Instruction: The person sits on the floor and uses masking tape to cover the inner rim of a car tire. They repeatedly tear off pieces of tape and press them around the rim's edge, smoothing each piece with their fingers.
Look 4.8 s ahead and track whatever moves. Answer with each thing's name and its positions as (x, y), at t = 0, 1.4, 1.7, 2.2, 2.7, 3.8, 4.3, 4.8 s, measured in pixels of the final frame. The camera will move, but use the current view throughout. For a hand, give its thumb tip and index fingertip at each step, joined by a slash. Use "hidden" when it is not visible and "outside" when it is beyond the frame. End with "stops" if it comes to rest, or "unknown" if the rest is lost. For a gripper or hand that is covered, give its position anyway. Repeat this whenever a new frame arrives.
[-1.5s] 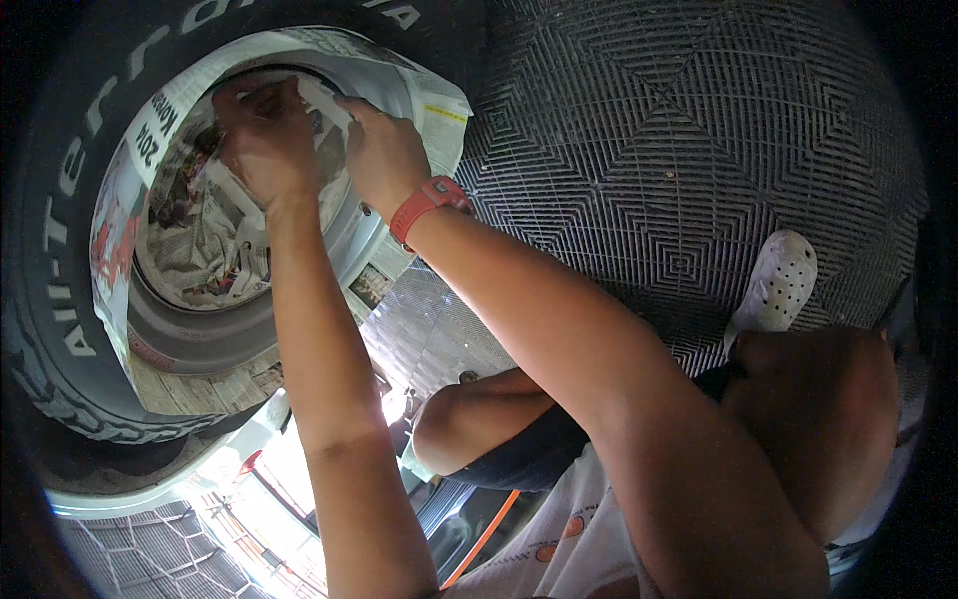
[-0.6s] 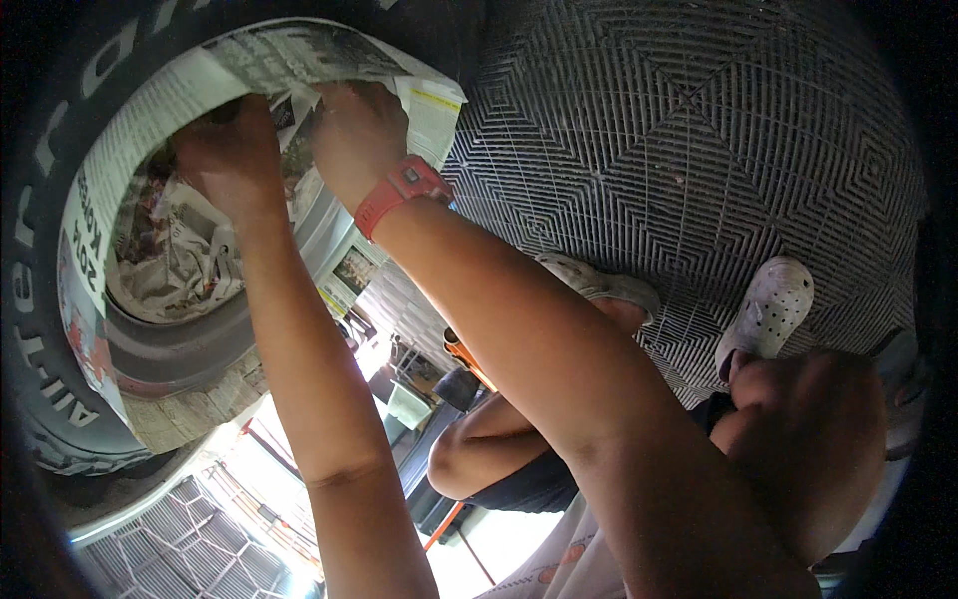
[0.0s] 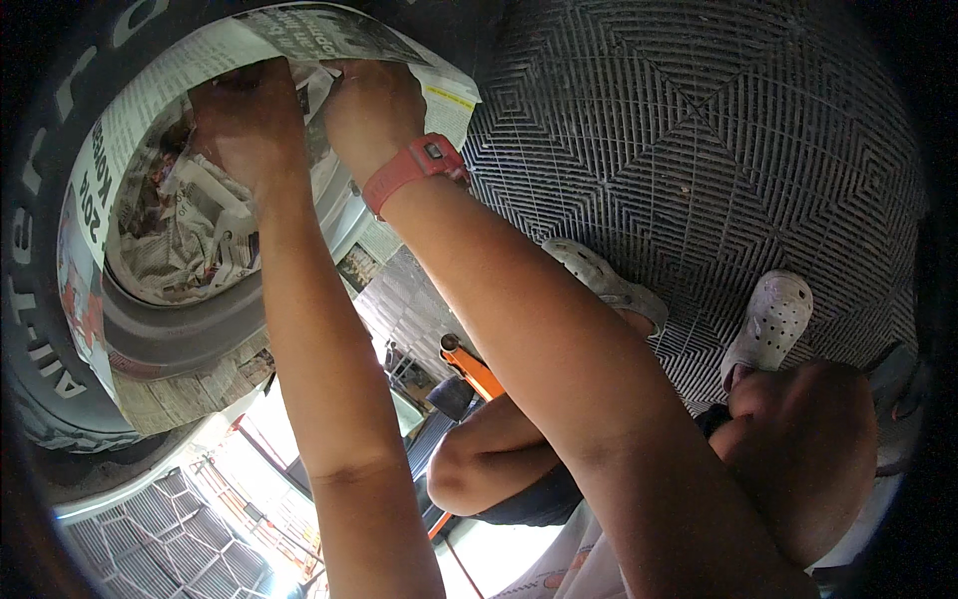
left hand: (266, 51)/(232, 75) (287, 111)/(289, 64) (293, 121)/(299, 83) (294, 122)/(301, 88) (312, 125)/(312, 87) (300, 127)/(307, 94) (304, 124)/(309, 91) (299, 125)/(312, 83)
right hand: (347, 85)/(334, 71) (340, 90)/(346, 91) (340, 91)/(344, 92) (335, 79)/(338, 72) (330, 72)/(332, 57) (354, 101)/(354, 103) (352, 90)/(348, 84) (355, 108)/(355, 108)

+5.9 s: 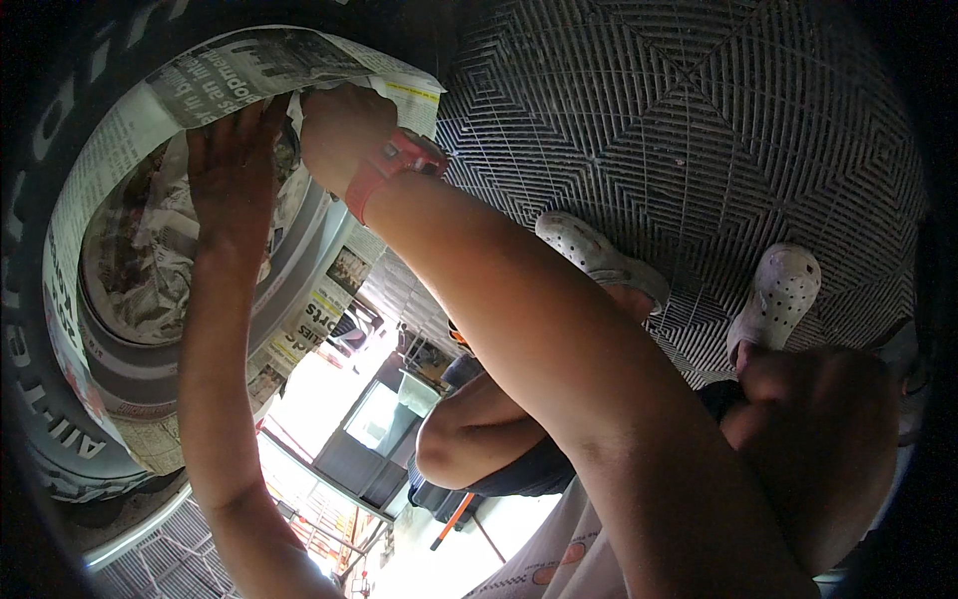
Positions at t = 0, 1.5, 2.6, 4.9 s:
left hand: (255, 146)/(276, 91) (277, 119)/(268, 86) (300, 102)/(300, 73) (274, 113)/(286, 86)
right hand: (318, 124)/(317, 120) (318, 127)/(315, 108) (321, 101)/(332, 69) (330, 106)/(319, 94)

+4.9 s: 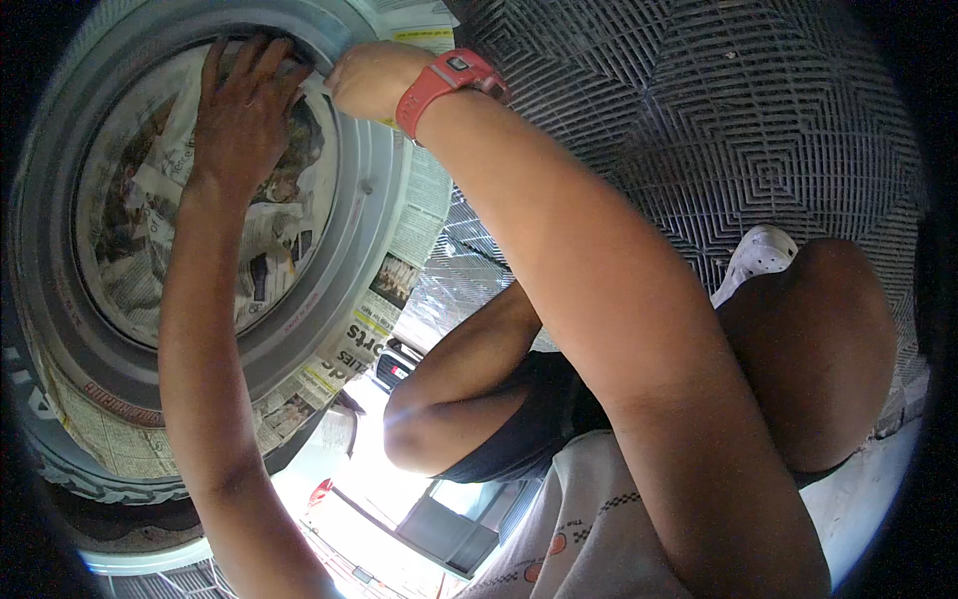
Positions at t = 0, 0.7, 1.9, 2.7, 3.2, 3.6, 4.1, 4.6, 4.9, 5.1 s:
roll of masking tape: (389, 120) (393, 114) (394, 128) (389, 124) (390, 122) (381, 144) (390, 154) (385, 153) (382, 144) (380, 153)
left hand: (287, 89)/(298, 64) (290, 77)/(303, 52) (288, 99)/(309, 66) (300, 88)/(311, 67) (300, 89)/(313, 64) (305, 121)/(322, 79) (308, 114)/(321, 87) (308, 117)/(319, 91) (309, 112)/(320, 86) (311, 126)/(322, 95)
right hand: (350, 90)/(341, 88) (347, 91)/(348, 89) (347, 87)/(340, 89) (331, 93)/(343, 89) (340, 92)/(352, 93) (342, 103)/(337, 104) (352, 100)/(344, 106) (355, 109)/(344, 109) (351, 104)/(341, 100) (368, 122)/(340, 110)

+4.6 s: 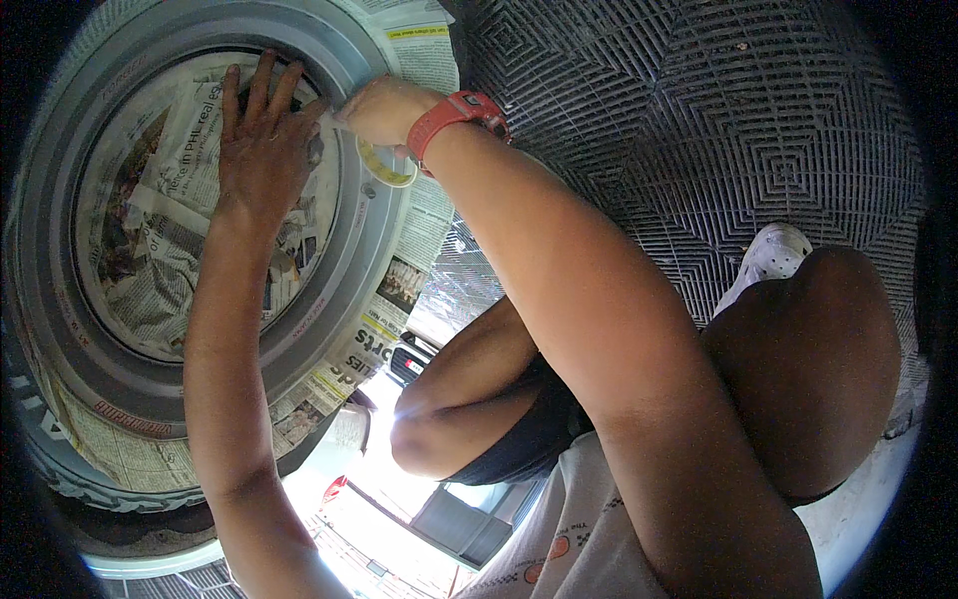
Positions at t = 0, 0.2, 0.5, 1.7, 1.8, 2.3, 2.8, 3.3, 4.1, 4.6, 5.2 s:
roll of masking tape: (388, 159) (384, 150) (382, 159) (390, 184) (389, 182) (387, 181) (389, 171) (388, 189) (385, 186) (390, 177) (387, 195)
left hand: (306, 127)/(316, 100) (307, 122)/(316, 95) (310, 136)/(319, 103) (320, 143)/(325, 120) (320, 140)/(324, 120) (310, 145)/(330, 119) (316, 157)/(341, 120) (320, 155)/(335, 124) (313, 163)/(336, 129) (326, 173)/(341, 142) (324, 170)/(337, 144)
right hand: (355, 116)/(344, 116) (351, 111)/(340, 106) (369, 128)/(340, 117) (366, 143)/(358, 142) (366, 142)/(356, 141) (363, 140)/(348, 132) (364, 123)/(366, 124) (369, 151)/(364, 149) (355, 156)/(363, 150) (360, 140)/(369, 136) (386, 161)/(358, 158)

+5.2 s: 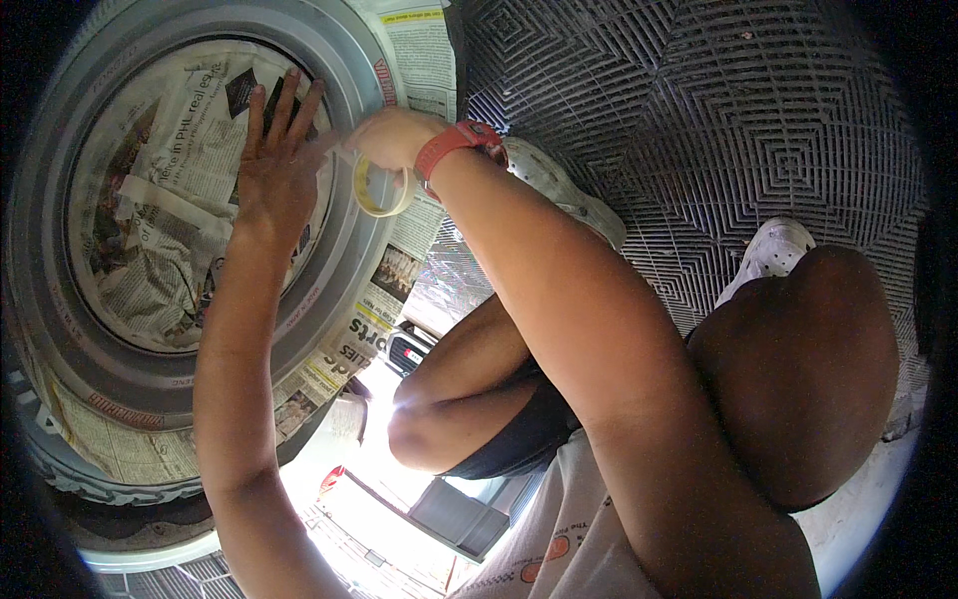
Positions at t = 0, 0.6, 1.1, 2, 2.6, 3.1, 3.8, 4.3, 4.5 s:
roll of masking tape: (383, 184) (378, 187) (375, 205) hidden hidden hidden (372, 182) stops
left hand: (318, 159)/(332, 133) (312, 156)/(337, 120) (328, 168)/(337, 144) (293, 103)/(303, 73) (308, 149)/(322, 114) (381, 124)/(338, 96) (535, 243)/(537, 212) (515, 397)/(488, 338) (565, 289)/(538, 248)
right hand: (382, 150)/(354, 147) (344, 151)/(367, 157) (335, 168)/(353, 177) (354, 158)/(369, 122) (359, 155)/(376, 124) (375, 117)/(387, 95) (260, 101)/(276, 86) (380, 117)/(388, 79) (394, 161)/(390, 125)

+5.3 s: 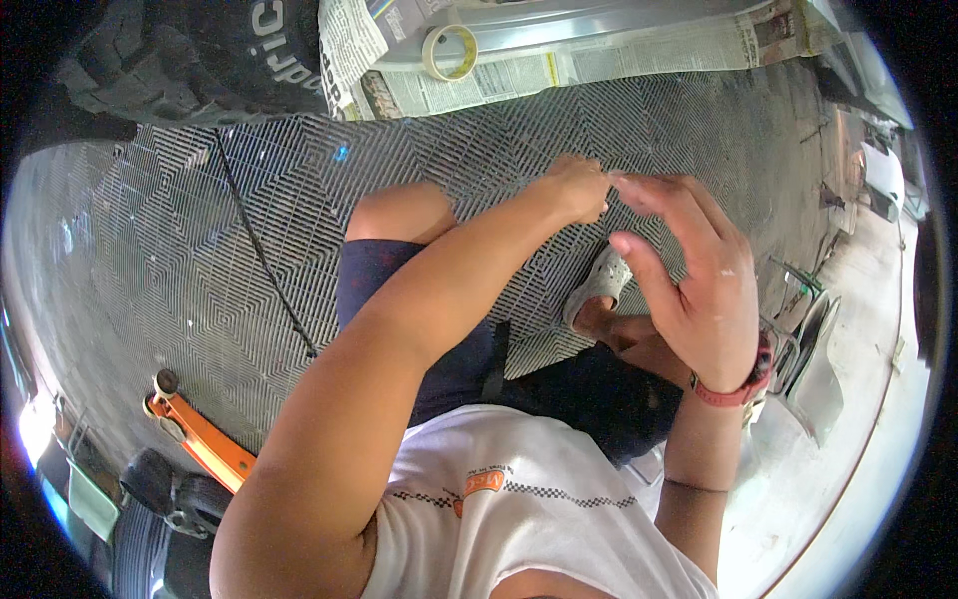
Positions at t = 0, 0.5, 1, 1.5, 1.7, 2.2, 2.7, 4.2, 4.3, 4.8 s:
roll of masking tape: (449, 52) (449, 52) (449, 52) (449, 52) (449, 52) (449, 52) (448, 49) outside outside outside
left hand: (599, 210)/(594, 189) (541, 161)/(537, 131) (570, 210)/(543, 173) (613, 258)/(570, 239) (604, 221)/(565, 201) (596, 74)/(572, 66) (545, 11)/outside outside outside outside
right hand: (621, 230)/(629, 178) (620, 175)/(612, 149) (792, 367)/(779, 371) (830, 355)/(828, 338) (760, 404)/(772, 385) (724, 129)/(714, 106) (487, 58)/(448, 55) outside outside outside

